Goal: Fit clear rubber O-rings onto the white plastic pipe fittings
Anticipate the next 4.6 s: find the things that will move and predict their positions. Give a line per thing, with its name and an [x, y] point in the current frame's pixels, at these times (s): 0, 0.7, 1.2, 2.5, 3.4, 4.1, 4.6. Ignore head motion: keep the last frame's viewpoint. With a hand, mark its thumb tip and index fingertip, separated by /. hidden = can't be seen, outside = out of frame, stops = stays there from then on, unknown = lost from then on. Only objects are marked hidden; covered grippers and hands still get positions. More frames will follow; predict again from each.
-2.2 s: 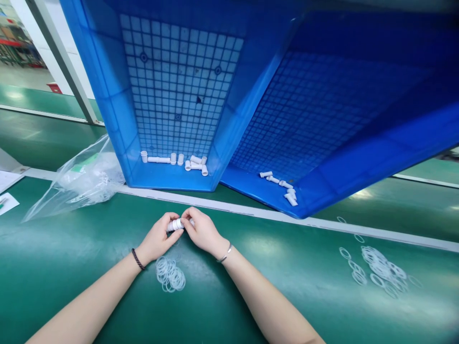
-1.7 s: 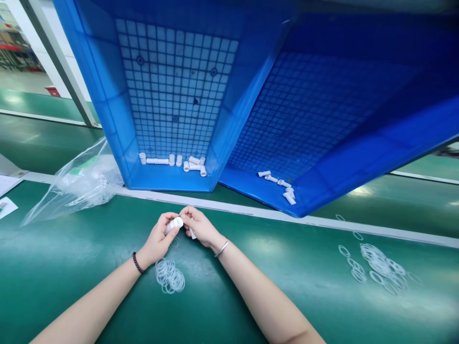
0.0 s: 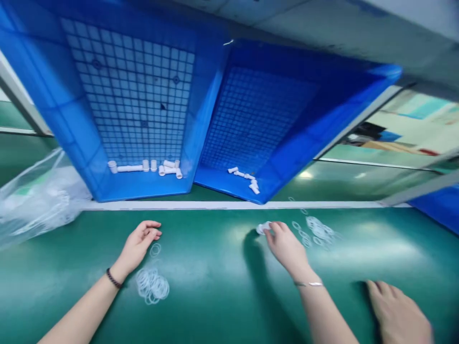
white plastic pipe fitting: [113, 167] [110, 163] [144, 208] [158, 238] [155, 227] [142, 229] [146, 231]
narrow white plastic pipe insert: [255, 189] [255, 189] [255, 189] [255, 189] [255, 189] [249, 182] [183, 201]
clear rubber O-ring: [156, 249] [151, 251] [155, 249] [165, 234] hidden hidden hidden
left hand: [158, 230]/[158, 225] [129, 166]/[127, 163] [142, 204]/[143, 197] [164, 241]/[163, 240] [158, 227]/[159, 228] [144, 217]/[151, 221] [148, 221]/[154, 226]
right hand: [264, 228]/[264, 227] [154, 249]/[150, 246] [156, 243]/[153, 244] [163, 228]/[165, 229] [157, 232]/[159, 229] [250, 187]/[250, 184] [185, 199]/[183, 190]

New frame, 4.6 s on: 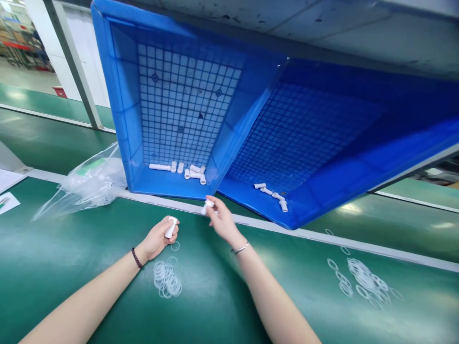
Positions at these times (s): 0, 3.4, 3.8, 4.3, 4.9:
narrow white plastic pipe insert: [207, 206] hidden [192, 231] stops
clear rubber O-ring: [175, 246] hidden [178, 223] stops
left hand: [175, 218]/[177, 224] [180, 228]/[176, 219] [177, 219]/[178, 223] stops

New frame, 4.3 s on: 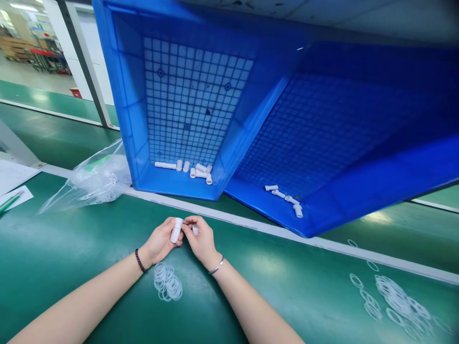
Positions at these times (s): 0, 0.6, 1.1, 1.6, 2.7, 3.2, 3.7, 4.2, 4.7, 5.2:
white plastic pipe fitting: [176, 230] [175, 230] [175, 229] [191, 228] outside outside outside outside hidden hidden
white plastic pipe fitting: [161, 164] [161, 164] [161, 164] [161, 164] [164, 171] [174, 225] [173, 230] [181, 241] [178, 236] [174, 222]
clear rubber O-ring: hidden hidden hidden hidden hidden [182, 248] [186, 240] [186, 238] [180, 229] hidden
left hand: [178, 219]/[180, 224] [177, 219]/[179, 222] [178, 218]/[179, 218] [176, 219]/[176, 218] [163, 176]/[162, 168] [176, 229]/[180, 219] [177, 234]/[177, 224] [185, 247]/[185, 241] [181, 226]/[182, 229] [176, 221]/[175, 217]
right hand: [185, 225]/[185, 222] [181, 228]/[185, 220] [183, 230]/[181, 225] [179, 232]/[179, 227] [177, 259]/[175, 256] [184, 244]/[182, 242] [186, 237]/[183, 238] [188, 232]/[186, 234] [184, 230]/[184, 231] [261, 197]/[260, 192]

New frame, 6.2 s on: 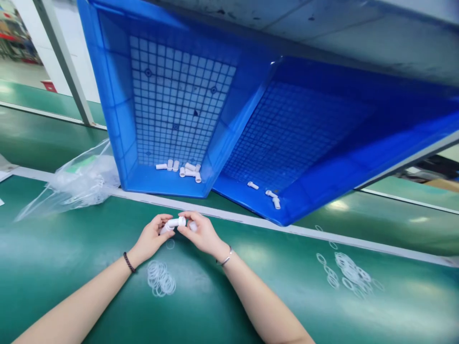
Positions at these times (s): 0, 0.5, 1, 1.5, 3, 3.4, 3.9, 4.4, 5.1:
white plastic pipe fitting: [171, 225] [163, 216] [169, 228] [171, 229] [297, 265] stops
white plastic pipe fitting: [161, 166] [161, 166] [161, 166] [161, 166] [165, 166] [161, 173] [161, 213] [147, 206] [163, 220]
narrow white plastic pipe insert: [186, 223] [186, 228] [186, 234] [186, 239] hidden hidden hidden hidden hidden
clear rubber O-ring: [170, 245] [170, 245] [177, 227] [176, 227] hidden hidden hidden hidden hidden
left hand: [173, 230]/[172, 218] [169, 220]/[166, 208] [176, 231]/[172, 224] [174, 230]/[175, 224] [164, 168]/[165, 165] [162, 177]/[163, 170] [164, 211]/[165, 210] [149, 206]/[148, 204] [165, 224]/[167, 216]
right hand: [181, 226]/[180, 215] [174, 232]/[173, 230] [181, 225]/[179, 226] [177, 220]/[177, 224] [302, 266]/[304, 265] [203, 256]/[199, 253] [156, 262]/[155, 259] [158, 263]/[154, 260] [171, 241]/[171, 241]

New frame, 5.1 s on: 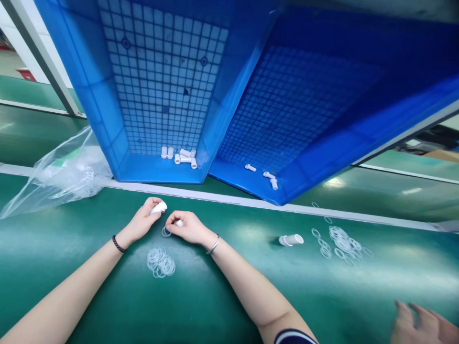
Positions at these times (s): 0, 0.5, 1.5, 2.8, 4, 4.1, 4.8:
white plastic pipe fitting: [158, 208] [161, 217] [167, 223] [172, 225] [161, 213] [161, 209] [171, 223]
narrow white plastic pipe insert: [274, 183] [274, 183] [274, 183] [274, 183] hidden hidden [187, 229]
clear rubber O-ring: [166, 231] [172, 220] [174, 221] hidden hidden hidden hidden
clear rubber O-ring: hidden hidden hidden hidden hidden [169, 219] [179, 220]
left hand: [161, 212]/[163, 204] [168, 222]/[166, 215] [173, 225]/[168, 226] [174, 218]/[175, 230] [169, 210]/[169, 200] [168, 211]/[170, 201] [177, 228]/[177, 221]
right hand: [167, 227]/[167, 227] [173, 217]/[173, 217] [174, 215]/[173, 217] [222, 184]/[225, 183] [179, 226]/[180, 225] [181, 227]/[180, 227] [178, 215]/[178, 217]

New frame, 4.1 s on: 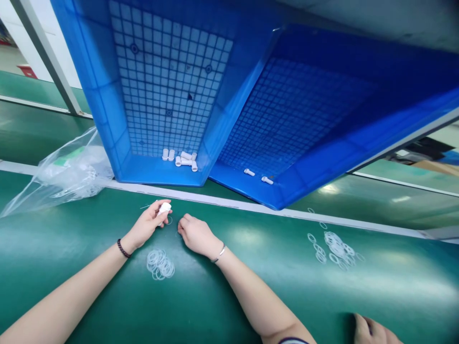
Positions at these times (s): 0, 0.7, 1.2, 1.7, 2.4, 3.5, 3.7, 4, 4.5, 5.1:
white plastic pipe fitting: [164, 211] [173, 225] [169, 226] [170, 212] [283, 249] [308, 260] hidden hidden hidden hidden
white plastic pipe fitting: hidden hidden hidden hidden hidden [156, 208] [159, 211] [163, 217] [162, 212] [166, 215]
narrow white plastic pipe insert: hidden [187, 231] [188, 221] [183, 218] hidden hidden hidden hidden hidden hidden
clear rubber O-ring: [169, 222] [180, 223] [173, 218] hidden hidden hidden hidden hidden hidden hidden
left hand: [169, 213]/[170, 203] [178, 231]/[178, 224] [172, 213]/[172, 218] [162, 209]/[166, 208] [182, 228]/[183, 226] [162, 208]/[153, 202] [164, 208]/[162, 205] [170, 218]/[165, 215] [165, 212]/[164, 209] [171, 216]/[170, 213]
right hand: [181, 229]/[180, 230] [178, 217]/[179, 220] [176, 216]/[176, 216] [175, 224]/[176, 218] [283, 241]/[287, 239] [168, 218]/[168, 220] [174, 211]/[171, 214] [173, 210]/[170, 213] [170, 206]/[167, 210] [232, 185]/[233, 183]

